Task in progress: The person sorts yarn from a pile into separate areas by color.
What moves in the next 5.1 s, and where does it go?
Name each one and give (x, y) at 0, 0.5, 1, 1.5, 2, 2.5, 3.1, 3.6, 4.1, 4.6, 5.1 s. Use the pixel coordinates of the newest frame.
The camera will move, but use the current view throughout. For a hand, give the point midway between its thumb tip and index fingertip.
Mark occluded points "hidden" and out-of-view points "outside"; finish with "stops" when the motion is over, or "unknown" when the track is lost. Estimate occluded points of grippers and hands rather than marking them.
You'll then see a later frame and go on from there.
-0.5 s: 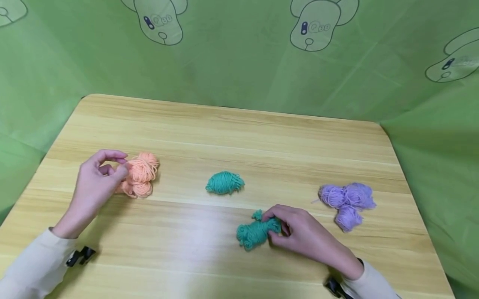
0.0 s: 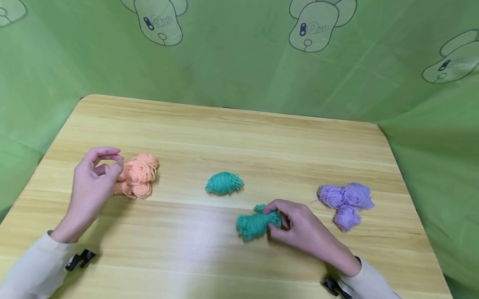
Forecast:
long teal yarn skein: (257, 224) (260, 200) (261, 174) (259, 151) (256, 135) (255, 131) (255, 131) stops
oval teal yarn ball: (224, 183) (224, 183) (224, 183) (224, 183) (224, 183) (225, 183) (225, 183) (225, 184) (224, 184) (223, 167) (236, 149)
left hand: (135, 160) (143, 159) (184, 163) (212, 173) (227, 179) (229, 181) (230, 180) (230, 182) (230, 183) (228, 170) (242, 153)
right hand: (278, 220) (282, 200) (283, 175) (280, 153) (276, 137) (274, 131) (274, 130) (274, 133) (285, 135) (293, 156) (293, 181)

